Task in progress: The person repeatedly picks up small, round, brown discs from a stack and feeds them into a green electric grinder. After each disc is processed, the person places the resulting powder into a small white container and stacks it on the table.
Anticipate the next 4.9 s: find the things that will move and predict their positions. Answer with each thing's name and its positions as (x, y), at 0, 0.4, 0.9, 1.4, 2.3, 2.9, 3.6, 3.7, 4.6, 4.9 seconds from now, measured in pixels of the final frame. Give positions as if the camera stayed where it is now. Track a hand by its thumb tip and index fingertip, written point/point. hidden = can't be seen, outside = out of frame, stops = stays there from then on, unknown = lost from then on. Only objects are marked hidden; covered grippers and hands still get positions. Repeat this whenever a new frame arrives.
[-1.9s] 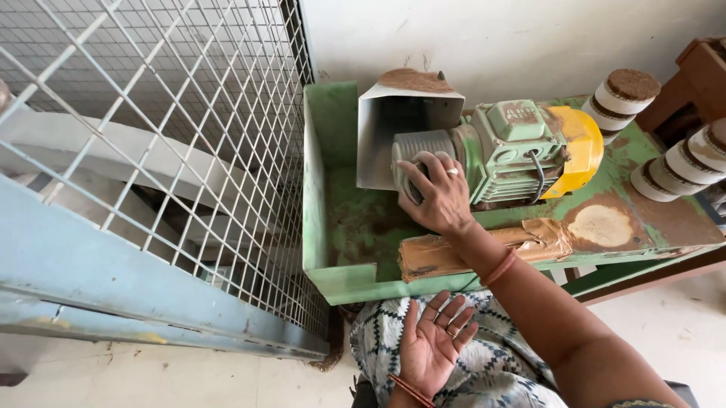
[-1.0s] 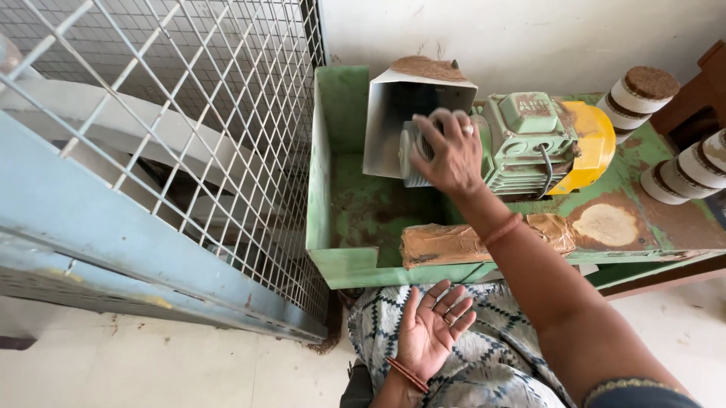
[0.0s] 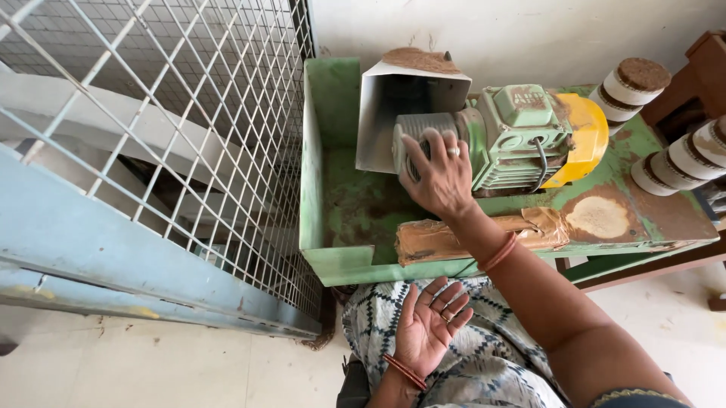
brown disc with white rim: (427, 162) (444, 108) (433, 128) (430, 172) (426, 116) (435, 114) (419, 127) (423, 158) (448, 130) (457, 132)
right hand: (406, 170)/(409, 133) (418, 117)/(424, 85) (405, 141)/(408, 109) (407, 182)/(401, 157) (403, 129)/(405, 98) (411, 125)/(413, 94) (397, 136)/(399, 104) (399, 167)/(398, 135) (420, 142)/(424, 110) (431, 137)/(434, 110)

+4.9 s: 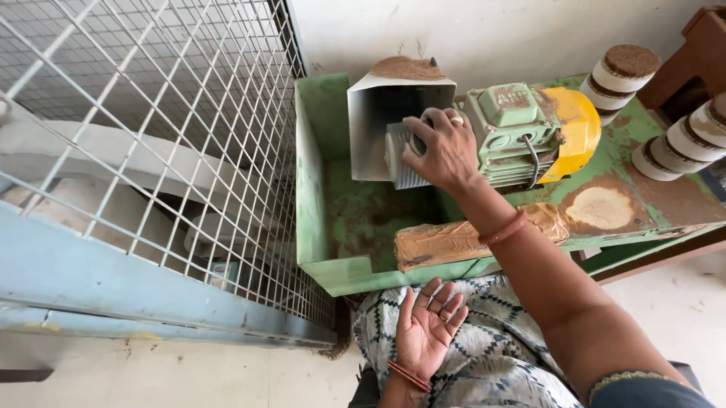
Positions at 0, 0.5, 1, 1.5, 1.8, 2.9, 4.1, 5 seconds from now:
brown disc with white rim: (432, 138) (414, 124) (417, 128) (402, 167) (408, 131) (438, 277) (623, 192) (590, 189)
left hand: (408, 290)/(437, 283) (408, 293)/(437, 285) (411, 292)/(440, 284) (407, 290)/(437, 284) (403, 292)/(431, 284) (399, 288)/(436, 268) (417, 289)/(471, 273) (416, 290)/(466, 272)
right hand: (409, 146)/(408, 120) (393, 134)/(393, 108) (393, 136)/(392, 110) (386, 174)/(379, 148) (390, 139)/(388, 110) (428, 257)/(410, 244) (595, 193)/(607, 169) (568, 197)/(574, 170)

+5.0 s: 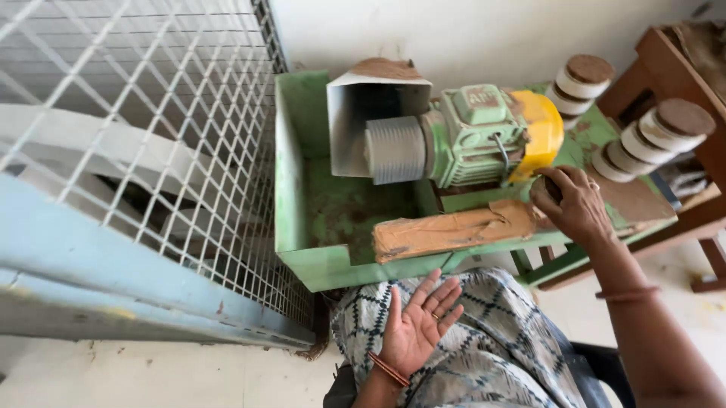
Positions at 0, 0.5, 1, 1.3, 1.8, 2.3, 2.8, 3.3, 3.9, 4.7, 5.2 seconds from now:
brown disc with white rim: (552, 190) (392, 122) (399, 136) (393, 157) (398, 129) (540, 176) (555, 198) (555, 201) (651, 198) stops
brown disc with white rim: (586, 75) (586, 75) (586, 75) (586, 75) (586, 75) (586, 75) (586, 75) (586, 75) (586, 75) (593, 115) (397, 121)
left hand: (387, 285)/(436, 268) (373, 290)/(419, 271) (384, 287)/(432, 272) (381, 284)/(427, 269) (385, 283)/(431, 269) (384, 273)/(431, 262) (387, 273)/(433, 263) (381, 272)/(424, 262) (375, 274)/(414, 262) (377, 271)/(418, 257) (374, 279)/(413, 266)
right hand: (533, 198)/(539, 173) (364, 136)/(365, 111) (375, 150)/(376, 126) (375, 173)/(372, 146) (379, 140)/(382, 116) (533, 173)/(552, 146) (544, 194)/(568, 167) (551, 198)/(565, 169) (579, 107)/(644, 78) (643, 97)/(604, 74) (375, 129)/(378, 104)

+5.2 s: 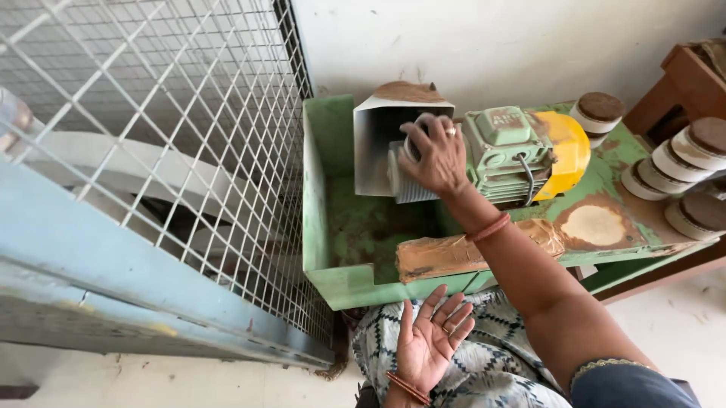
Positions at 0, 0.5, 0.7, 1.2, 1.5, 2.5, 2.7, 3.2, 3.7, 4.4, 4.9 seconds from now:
brown disc with white rim: (423, 143) (420, 171) (412, 135) (414, 159) (411, 168) (413, 143) (409, 155) (421, 137) (421, 155) (424, 134) (418, 171)
right hand: (402, 151)/(405, 127) (397, 180)/(395, 158) (391, 144)/(392, 121) (391, 165)/(391, 141) (390, 175)/(387, 149) (390, 151)/(391, 126) (384, 162)/(386, 136) (399, 143)/(402, 118) (396, 162)/(400, 135) (401, 138)/(404, 113) (397, 180)/(395, 152)

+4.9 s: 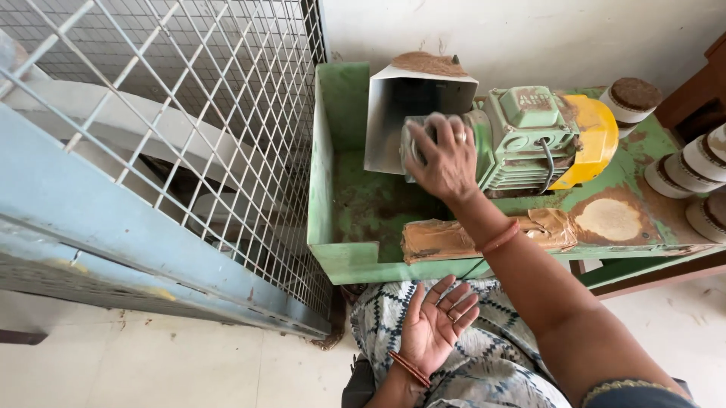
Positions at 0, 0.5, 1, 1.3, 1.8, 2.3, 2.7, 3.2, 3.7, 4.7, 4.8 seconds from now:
brown disc with white rim: (432, 146) (436, 170) (457, 152) (427, 138) (431, 167) (434, 157) (440, 114) (446, 116) (444, 152) (436, 130) (438, 153)
right hand: (409, 154)/(410, 124) (415, 175)/(411, 144) (431, 154)/(434, 127) (402, 147)/(402, 119) (409, 173)/(405, 145) (410, 168)/(411, 137) (414, 122)/(417, 92) (418, 123)/(424, 93) (418, 158)/(420, 128) (414, 137)/(415, 109) (415, 164)/(415, 135)

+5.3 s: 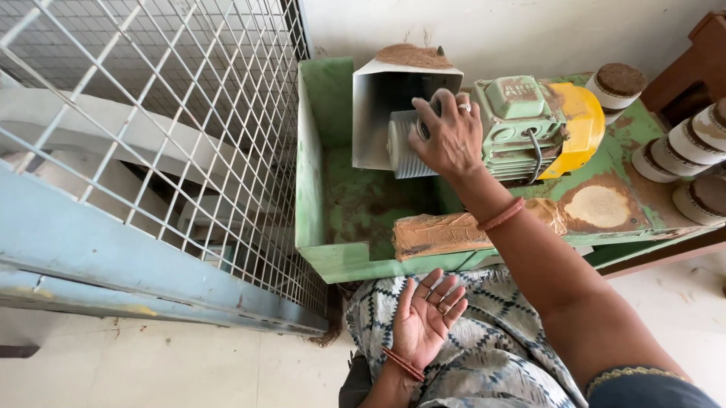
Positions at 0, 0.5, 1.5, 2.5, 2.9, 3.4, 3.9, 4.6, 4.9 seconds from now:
brown disc with white rim: (439, 124) (422, 113) (462, 295) (601, 192) (631, 182) (612, 191) (626, 189) (618, 187) outside
left hand: (409, 281)/(439, 273) (410, 282)/(439, 274) (431, 284)/(460, 271) (427, 274)/(478, 265) (425, 273)/(473, 266) (428, 275)/(475, 268) (426, 273)/(471, 267) (417, 274)/(461, 268) (410, 271)/(457, 267)
right hand: (415, 131)/(416, 103) (397, 124)/(398, 95) (452, 331)/(445, 277) (578, 204)/(598, 163) (600, 186)/(621, 156) (592, 198)/(604, 165) (591, 191)/(623, 161) (594, 193)/(610, 167) (722, 172)/outside

